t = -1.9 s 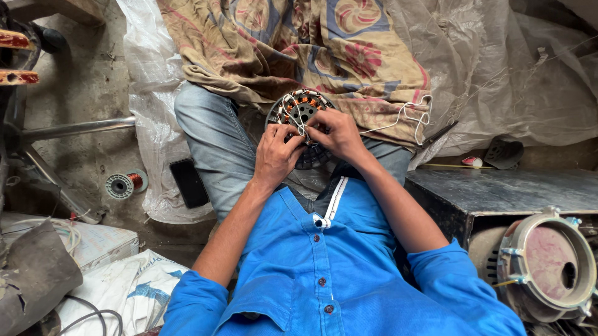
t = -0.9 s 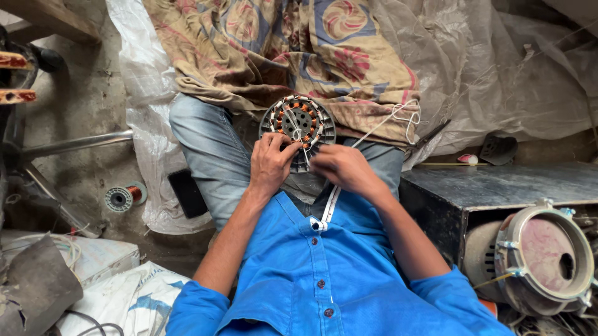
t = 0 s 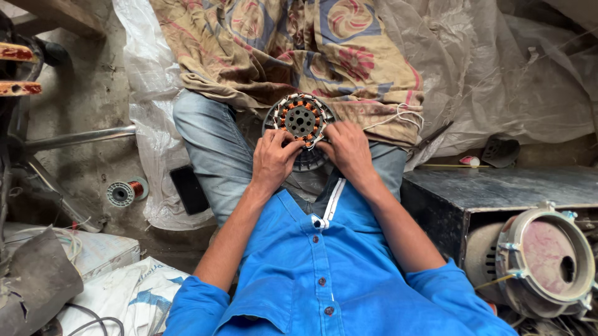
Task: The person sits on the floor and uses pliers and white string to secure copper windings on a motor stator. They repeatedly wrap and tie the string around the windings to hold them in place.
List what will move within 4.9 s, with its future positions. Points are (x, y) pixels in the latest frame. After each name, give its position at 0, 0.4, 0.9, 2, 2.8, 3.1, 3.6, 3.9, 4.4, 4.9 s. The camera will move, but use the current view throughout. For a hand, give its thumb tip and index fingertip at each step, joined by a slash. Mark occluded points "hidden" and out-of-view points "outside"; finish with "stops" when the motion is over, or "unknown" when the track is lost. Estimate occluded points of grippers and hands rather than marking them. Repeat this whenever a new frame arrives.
white string: (369, 129) (361, 130) (360, 133) (361, 148) (358, 151) (358, 147) (355, 151) (347, 155) (345, 158) (325, 171)
left hand: (299, 152)/(302, 143) (299, 151)/(302, 142) (299, 150)/(302, 144) (298, 149)/(300, 143) (300, 149)/(299, 142) (298, 152)/(300, 141) (297, 151)/(299, 141) (296, 150)/(298, 144) (295, 149)/(299, 144) (307, 181)/(310, 170)
right hand: (317, 147)/(325, 133) (315, 157)/(316, 148) (311, 161)/(314, 157) (306, 160)/(307, 158) (302, 167)/(304, 162) (303, 164)/(303, 161) (311, 159)/(312, 172) (299, 175)/(306, 178) (287, 187)/(299, 185) (339, 173)/(341, 167)

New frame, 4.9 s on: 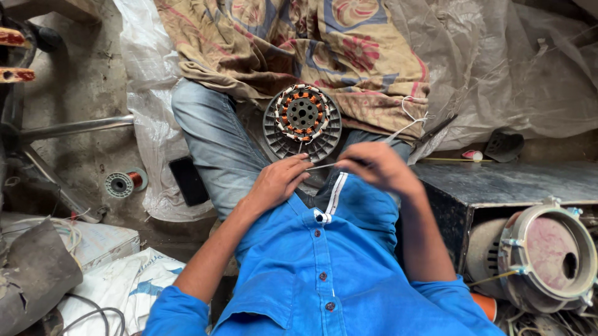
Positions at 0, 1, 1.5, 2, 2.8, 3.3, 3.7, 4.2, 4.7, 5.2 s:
white string: (325, 166) (319, 121) (275, 117) (287, 126) (260, 88) (300, 124) (268, 103) (295, 134) (279, 105) (249, 106)
left hand: (307, 176)/(310, 165) (251, 154)/(249, 142) (201, 126)/(211, 123) (274, 138)/(278, 126) (173, 97)/(185, 77) (276, 131)/(287, 125) (243, 122)/(222, 84) (280, 102)/(276, 80) (229, 89)/(228, 87) (179, 114)/(169, 100)
right hand: (339, 168)/(341, 162) (404, 93)/(408, 90) (342, 121)/(346, 113) (312, 128)/(315, 121) (355, 107)/(358, 101) (323, 128)/(326, 121) (332, 125)/(336, 118) (318, 165)/(319, 160) (319, 166)/(321, 161) (309, 167)/(311, 161)

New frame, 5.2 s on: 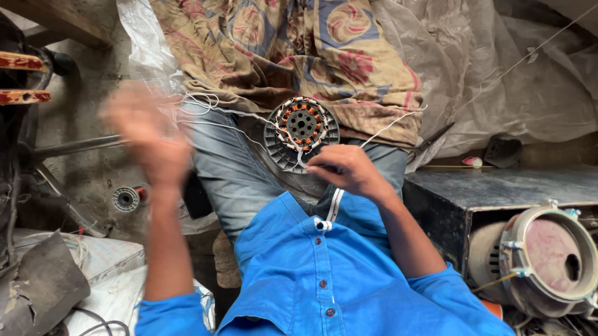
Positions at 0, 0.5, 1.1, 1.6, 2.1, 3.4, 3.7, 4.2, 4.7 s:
white string: (252, 116) (242, 117) (279, 139) (249, 154) (250, 167) (262, 146) (257, 143) (286, 165) (239, 163)
left hand: (186, 124)/(176, 110) (105, 124)/(109, 113) (239, 148)/(250, 145) (249, 169)/(246, 149) (314, 188)/(327, 199) (304, 179)/(310, 175) (337, 202)/(345, 178) (288, 175)/(285, 158) (302, 158)/(304, 155)
right hand: (310, 174)/(312, 168) (376, 124)/(380, 119) (339, 145)/(339, 138) (342, 157)/(345, 154) (326, 185)/(324, 179) (320, 182)/(320, 177) (355, 208)/(354, 202) (322, 162)/(320, 156) (323, 148)/(322, 145)

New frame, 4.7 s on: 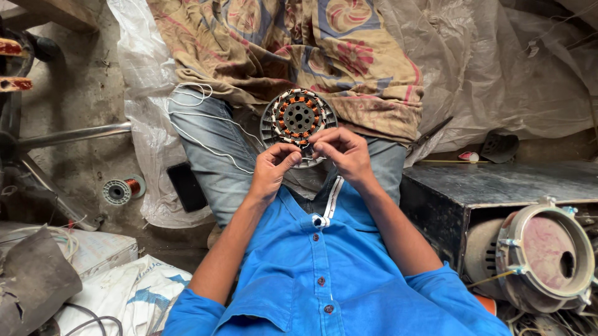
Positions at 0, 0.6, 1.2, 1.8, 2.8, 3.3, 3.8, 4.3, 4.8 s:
white string: (234, 161) (229, 158) (230, 158) (232, 159) (269, 180) (272, 163) (303, 146) (323, 138) (298, 148)
left hand: (298, 155)/(300, 151) (304, 156)/(295, 150) (299, 153)/(290, 151) (301, 152)/(301, 146) (307, 182)/(310, 180) (279, 162)/(287, 170) (282, 151)/(279, 152) (270, 150)/(259, 147) (282, 147)/(276, 145)
right hand: (320, 145)/(319, 142) (307, 130)/(308, 126) (303, 128)/(305, 125) (302, 135)/(304, 127) (307, 184)/(294, 169) (354, 151)/(337, 140) (366, 125)/(370, 113) (447, 114)/(438, 108) (314, 157)/(320, 146)

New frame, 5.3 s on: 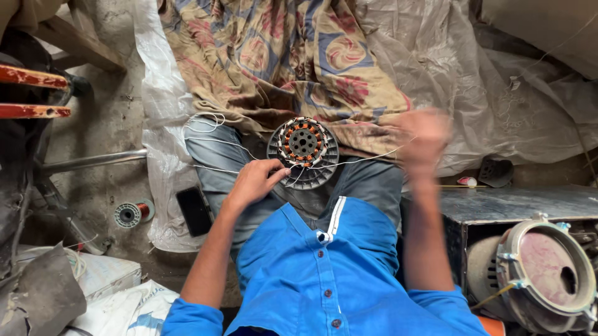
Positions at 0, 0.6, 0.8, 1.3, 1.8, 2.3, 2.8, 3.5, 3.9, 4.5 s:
white string: (327, 166) (338, 159) (339, 157) (312, 165) (356, 158) (307, 165) (312, 172) (312, 166) (370, 159) (342, 152)
left hand: (288, 169)/(282, 168) (278, 172)/(270, 168) (279, 170)/(273, 167) (293, 166)/(288, 163) (282, 167)/(277, 160) (290, 168)/(285, 166) (293, 167)/(287, 166) (288, 172)/(283, 171) (288, 170)/(285, 169) (287, 171)/(297, 169)
right hand: (399, 126)/(399, 124) (447, 154)/(440, 147) (453, 124)/(457, 134) (320, 178)/(318, 171) (498, 126)/(528, 118) (315, 175)/(317, 167) (322, 190)/(322, 179) (321, 172)/(331, 163) (351, 172)/(346, 174) (316, 184)/(311, 172)

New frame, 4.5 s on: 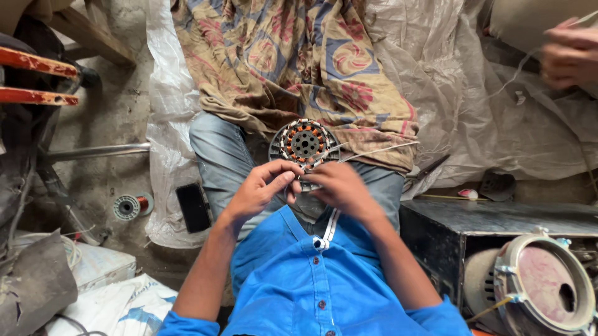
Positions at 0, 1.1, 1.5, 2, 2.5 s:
white string: (346, 158) (326, 164) (344, 156) (374, 156) (373, 164)
left hand: (291, 174)/(300, 173) (285, 163)/(295, 158) (286, 163)/(296, 159) (288, 162)/(298, 159) (286, 138)/(294, 134)
right hand: (319, 188)/(314, 176) (352, 160)/(359, 162) (309, 173)/(315, 165) (417, 131)/(422, 127) (311, 176)/(308, 168)

